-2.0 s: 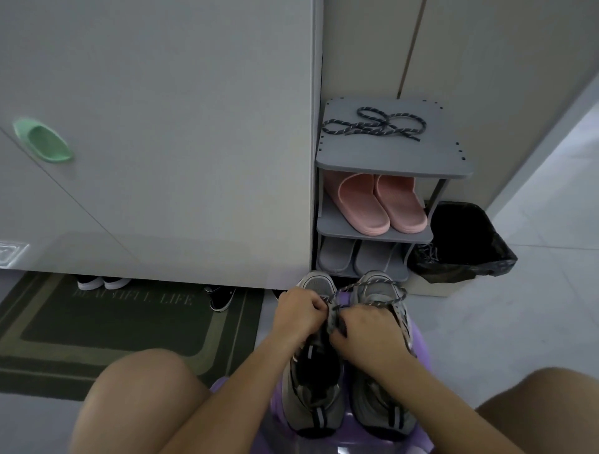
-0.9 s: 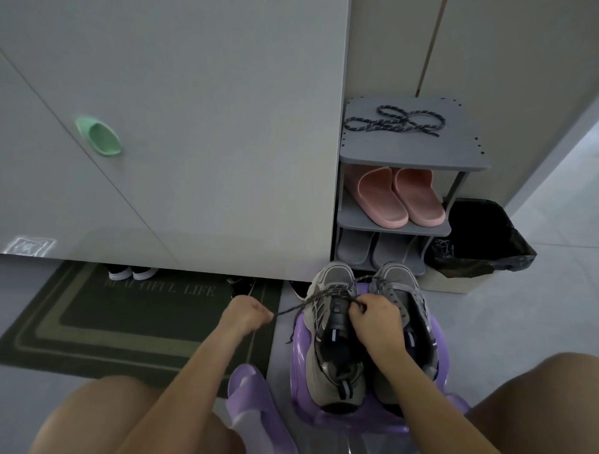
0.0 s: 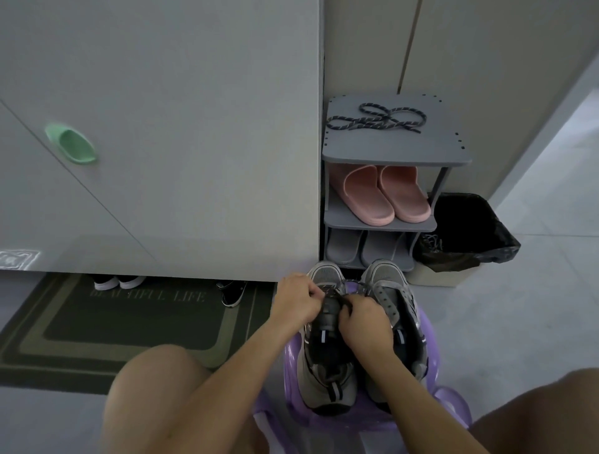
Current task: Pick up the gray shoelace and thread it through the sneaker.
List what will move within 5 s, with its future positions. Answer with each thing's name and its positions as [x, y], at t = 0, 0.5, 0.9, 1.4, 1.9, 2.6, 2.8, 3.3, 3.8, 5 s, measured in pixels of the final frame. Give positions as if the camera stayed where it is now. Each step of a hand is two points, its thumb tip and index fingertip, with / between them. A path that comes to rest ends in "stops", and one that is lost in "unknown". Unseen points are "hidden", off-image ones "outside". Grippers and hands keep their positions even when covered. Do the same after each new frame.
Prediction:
gray speckled shoelace: [329, 293] [329, 293] [329, 291] [329, 292] [319, 293] [322, 293] [321, 290] [297, 228] [305, 251] [310, 288]
left hand: [318, 292]/[319, 301] [320, 293]/[324, 297] [309, 294]/[312, 306] [320, 292]/[320, 298] [299, 306]/[295, 318] [301, 298]/[303, 293] [302, 288]/[302, 296] [290, 221]/[293, 221] [301, 296]/[299, 296] [304, 280]/[300, 288]
right hand: [348, 301]/[346, 301] [337, 303]/[339, 306] [346, 301]/[348, 303] [344, 303]/[345, 290] [346, 302]/[343, 290] [343, 305]/[341, 290] [327, 307]/[339, 291] [296, 235]/[305, 239] [306, 210]/[313, 218] [329, 296]/[317, 297]

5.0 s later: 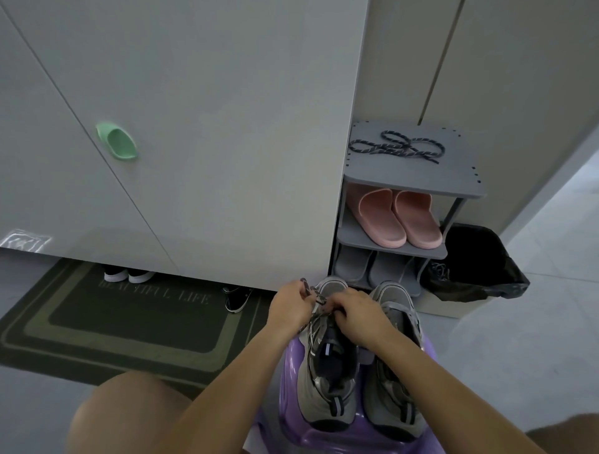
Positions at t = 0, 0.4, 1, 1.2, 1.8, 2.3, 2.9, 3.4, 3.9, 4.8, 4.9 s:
gray speckled shoelace: [319, 301] [325, 302] [322, 302] [323, 303] [321, 302] [343, 306] [321, 303] [342, 305] [330, 305] [337, 307] [336, 307]
left hand: [313, 293]/[309, 299] [319, 296]/[313, 302] [316, 297]/[307, 306] [314, 297]/[310, 304] [330, 311]/[322, 308] [327, 312]/[326, 312] [320, 313]/[323, 320] [322, 312]/[323, 326] [325, 315]/[323, 324] [324, 311]/[322, 306] [325, 311]/[322, 307]
right hand: [337, 311]/[324, 310] [335, 303]/[335, 308] [330, 309]/[326, 308] [330, 309]/[325, 307] [331, 309]/[328, 312] [407, 300]/[409, 307] [328, 309]/[332, 308] [389, 293]/[394, 300] [337, 309]/[342, 305] [352, 307]/[352, 308] [353, 303]/[356, 308]

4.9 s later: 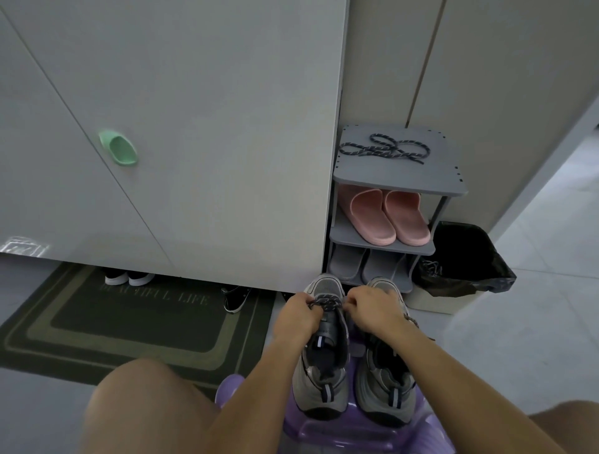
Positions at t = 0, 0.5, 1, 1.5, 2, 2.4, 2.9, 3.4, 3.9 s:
gray speckled shoelace: [328, 301] [339, 306] [356, 289] [350, 301] [340, 307] [337, 303] [333, 301] [340, 308] [326, 303]
left hand: [317, 306]/[315, 302] [316, 301]/[310, 310] [349, 284]/[348, 303] [321, 314]/[327, 321] [348, 310]/[341, 320] [337, 314]/[336, 309] [334, 315]/[336, 309] [325, 311]/[329, 316] [287, 295]/[296, 305]
right hand: [344, 297]/[347, 302] [377, 303]/[384, 305] [378, 282]/[376, 278] [409, 280]/[392, 282] [341, 321]/[341, 309] [358, 300]/[353, 302] [347, 301]/[343, 302] [333, 331]/[347, 331] [349, 320]/[348, 325]

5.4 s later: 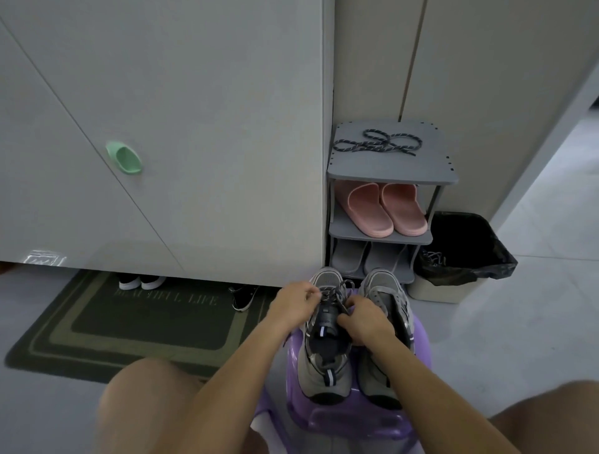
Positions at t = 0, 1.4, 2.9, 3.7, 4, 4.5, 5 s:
gray speckled shoelace: [331, 295] [325, 296] [306, 283] [315, 290] [316, 291] [316, 294] [315, 286]
left hand: [319, 294]/[320, 299] [307, 300]/[303, 304] [300, 280]/[298, 280] [313, 290]/[311, 293] [314, 293]/[309, 301] [314, 293]/[309, 300] [325, 299]/[319, 301]
right hand: [340, 316]/[344, 314] [331, 314]/[340, 301] [314, 301]/[313, 303] [326, 296]/[326, 299] [323, 298]/[323, 298] [323, 299]/[320, 301] [326, 299]/[326, 303]

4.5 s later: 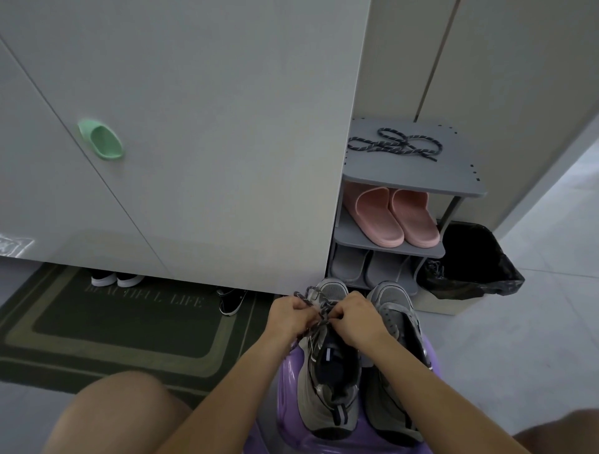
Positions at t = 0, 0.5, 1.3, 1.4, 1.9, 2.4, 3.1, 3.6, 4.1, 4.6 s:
gray speckled shoelace: [321, 310] [320, 301] [329, 305] [321, 303] [337, 309] [334, 310] [346, 314] [374, 295] [357, 304] [348, 310]
left hand: [319, 308]/[314, 318] [333, 317]/[326, 320] [329, 319]/[327, 317] [332, 320]/[329, 320] [331, 315]/[318, 300] [326, 317]/[321, 307] [318, 313]/[303, 328] [387, 314]/[382, 316] [357, 305]/[355, 314] [342, 321]/[344, 317]
right hand: [328, 316]/[324, 317] [332, 316]/[331, 320] [340, 310]/[344, 310] [330, 310]/[329, 308] [387, 297]/[390, 300] [348, 310]/[355, 311] [411, 315]/[420, 325] [395, 294]/[392, 287] [364, 308]/[366, 287] [361, 311]/[357, 310]

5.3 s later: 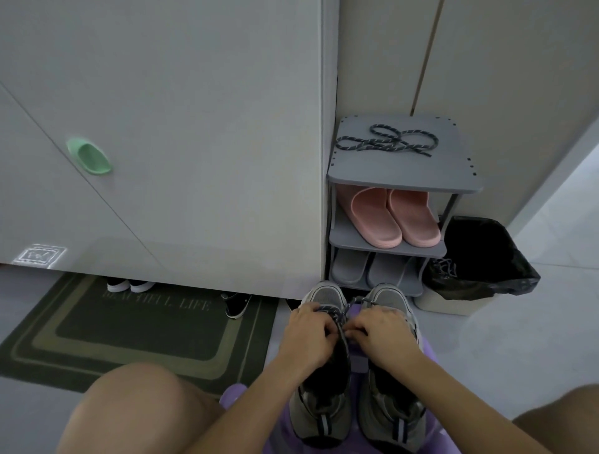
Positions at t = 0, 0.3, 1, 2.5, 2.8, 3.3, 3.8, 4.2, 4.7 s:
gray speckled shoelace: [337, 315] [347, 316] [318, 326] [314, 325] [315, 324] [324, 320] [297, 292] [299, 289] [296, 309]
left hand: [336, 326]/[338, 325] [333, 326]/[333, 334] [276, 322]/[282, 328] [270, 335]/[268, 348] [281, 355]/[274, 357] [307, 317]/[306, 318] [289, 280]/[298, 278] [297, 323]/[288, 336] [290, 304]/[286, 305]
right hand: [342, 324]/[337, 320] [345, 355]/[359, 357] [341, 349]/[348, 357] [337, 348]/[344, 329] [338, 349]/[342, 328] [337, 349]/[343, 325] [293, 297]/[300, 306] [309, 262]/[310, 270] [304, 332]/[306, 328]

